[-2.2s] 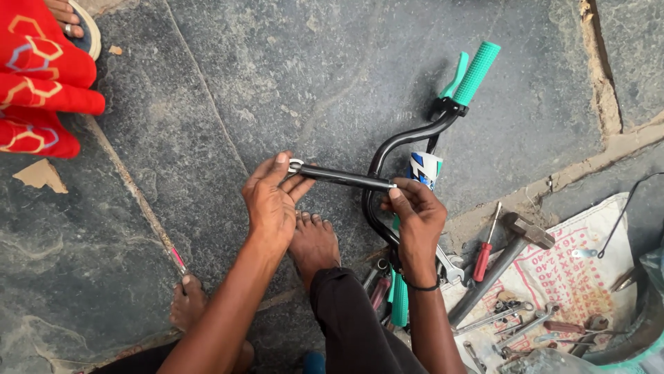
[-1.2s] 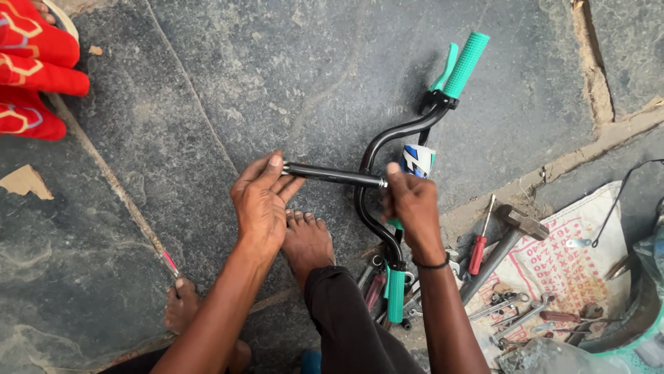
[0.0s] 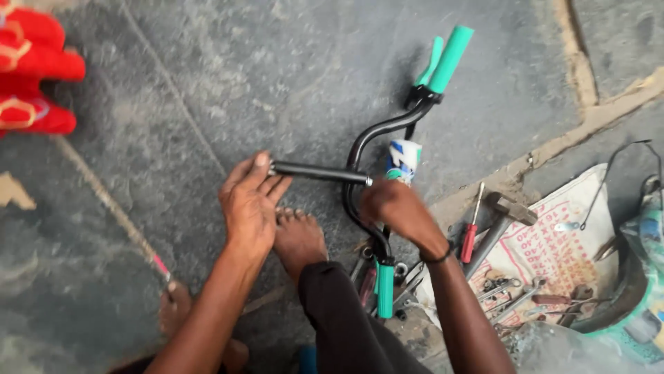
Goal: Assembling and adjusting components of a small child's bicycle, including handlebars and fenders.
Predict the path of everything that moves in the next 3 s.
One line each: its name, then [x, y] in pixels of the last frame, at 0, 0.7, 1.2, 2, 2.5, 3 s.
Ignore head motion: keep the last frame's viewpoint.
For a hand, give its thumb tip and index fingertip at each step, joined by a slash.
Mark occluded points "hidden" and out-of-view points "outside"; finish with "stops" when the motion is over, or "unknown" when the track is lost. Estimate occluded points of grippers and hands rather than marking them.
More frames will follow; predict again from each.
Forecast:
black handlebar with teal grips: [353, 175] [359, 176] [382, 178] [369, 180] [369, 179] [404, 181]
right hand: [377, 194]/[369, 197] [379, 193]/[365, 184] [407, 225]/[405, 233] [373, 181]/[370, 174] [381, 179]/[378, 172] [391, 263]/[410, 247]

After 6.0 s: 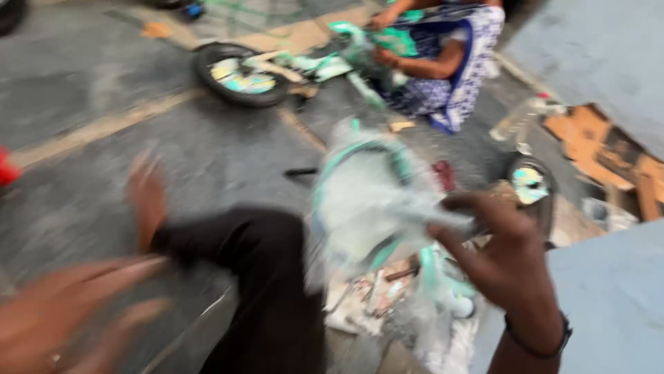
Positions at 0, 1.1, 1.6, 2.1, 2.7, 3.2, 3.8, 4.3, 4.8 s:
bubble-wrapped bicycle seat with post: [371, 203] outside outside outside outside outside [209, 371] [205, 371] [206, 345]
right hand: [430, 231]/[443, 207] outside [206, 363]/[210, 322] [198, 356]/[213, 340] [245, 344]/[250, 322] [217, 312]/[218, 314] [207, 363]/[219, 343] [222, 363]/[219, 345] [241, 341]/[226, 326]

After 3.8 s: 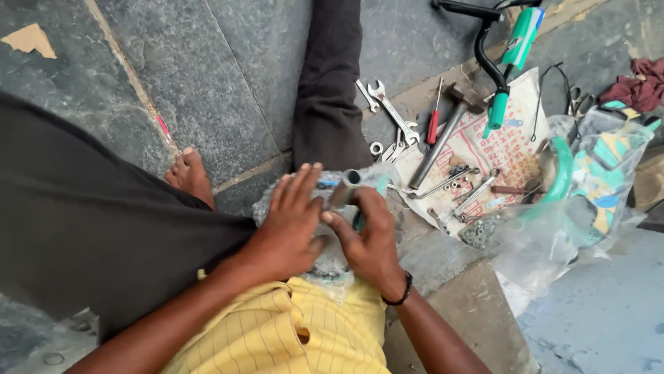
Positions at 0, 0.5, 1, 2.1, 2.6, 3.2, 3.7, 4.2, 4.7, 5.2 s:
bubble-wrapped bicycle seat with post: [324, 220] [319, 218] [336, 198] [333, 198] [330, 204] [323, 197] [334, 194] [314, 186] [323, 144] [326, 146]
small silver open-ended wrench: [367, 96] [367, 96] [367, 96] [367, 96] [367, 96] [367, 96] [367, 96] [367, 96] [363, 121] [351, 175]
left hand: [322, 229]/[318, 185] [319, 222]/[312, 193] [321, 232]/[336, 204] [325, 212]/[334, 199] [317, 209]/[317, 205] [327, 225]/[328, 200] [335, 211]/[326, 195] [309, 201]/[297, 178] [323, 161]/[310, 145] [320, 168]/[324, 137]
right hand: [327, 214]/[342, 200] [341, 221]/[343, 202] [372, 213]/[366, 190] [360, 239]/[356, 225] [329, 267]/[348, 224] [336, 260]/[339, 230] [404, 201]/[404, 190] [396, 120]/[399, 109] [380, 117]/[382, 115] [354, 192]/[354, 178]

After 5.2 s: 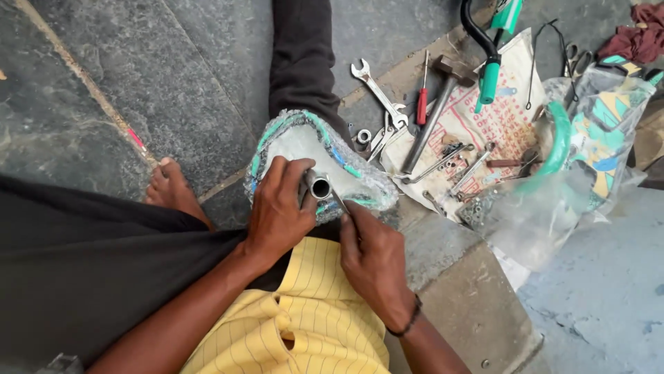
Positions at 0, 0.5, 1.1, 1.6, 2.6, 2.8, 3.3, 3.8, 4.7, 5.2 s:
bubble-wrapped bicycle seat with post: [313, 168] [296, 182] [314, 177] [301, 177] [314, 183] [308, 183] [398, 41] [350, 59] [353, 66] [370, 57]
small silver open-ended wrench: [340, 203] [342, 156] [332, 201] [336, 150] [332, 200] [346, 164] [355, 180] [360, 189] hidden hidden
left hand: [310, 191]/[310, 160] [306, 193]/[307, 180] [316, 190]/[308, 173] [309, 186]/[312, 171] [318, 192]/[317, 176] [314, 197]/[321, 178] [404, 44]/[385, 24] [354, 69]/[339, 64] [366, 64]/[356, 44] [389, 57]/[393, 34]
right hand: [346, 219]/[346, 203] [340, 156]/[338, 137] [342, 221]/[339, 204] [339, 161]/[334, 142] [341, 221]/[337, 205] [352, 157]/[351, 152] [388, 189]/[373, 190] [355, 212]/[360, 211] [376, 187]/[375, 182] [363, 158]/[371, 159]

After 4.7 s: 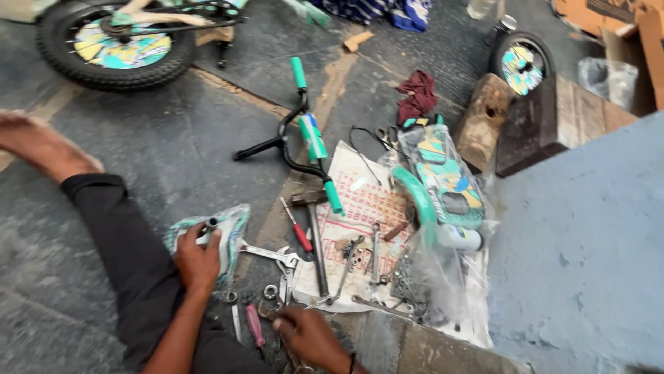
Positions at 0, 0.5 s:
left hand: [219, 233]/[205, 225] [227, 224]/[219, 209]
right hand: [275, 325]/[276, 320] [251, 309]/[261, 302]

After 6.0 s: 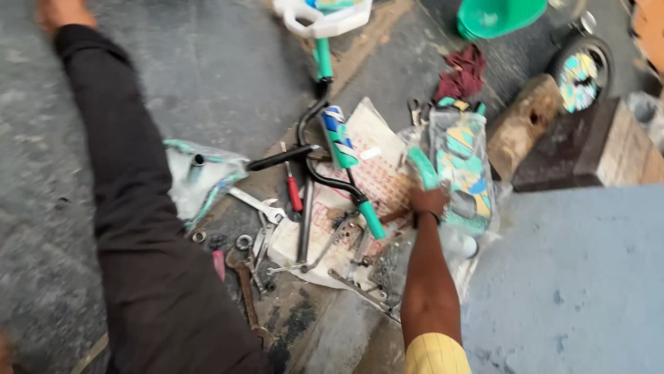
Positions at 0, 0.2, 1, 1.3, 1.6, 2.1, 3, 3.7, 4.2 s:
teal plastic fender: [425, 175] [424, 177] outside [152, 358] outside outside [161, 331] [70, 370] [123, 357]
clear plastic sleeve: [425, 175] [421, 170] outside outside outside outside outside hidden hidden
right hand: [416, 187]/[449, 188] [417, 195]/[437, 196] outside/[216, 339] outside/[211, 354] outside/[193, 365] outside [269, 312]/[255, 305] [285, 253]/[286, 248] [252, 266]/[235, 266]

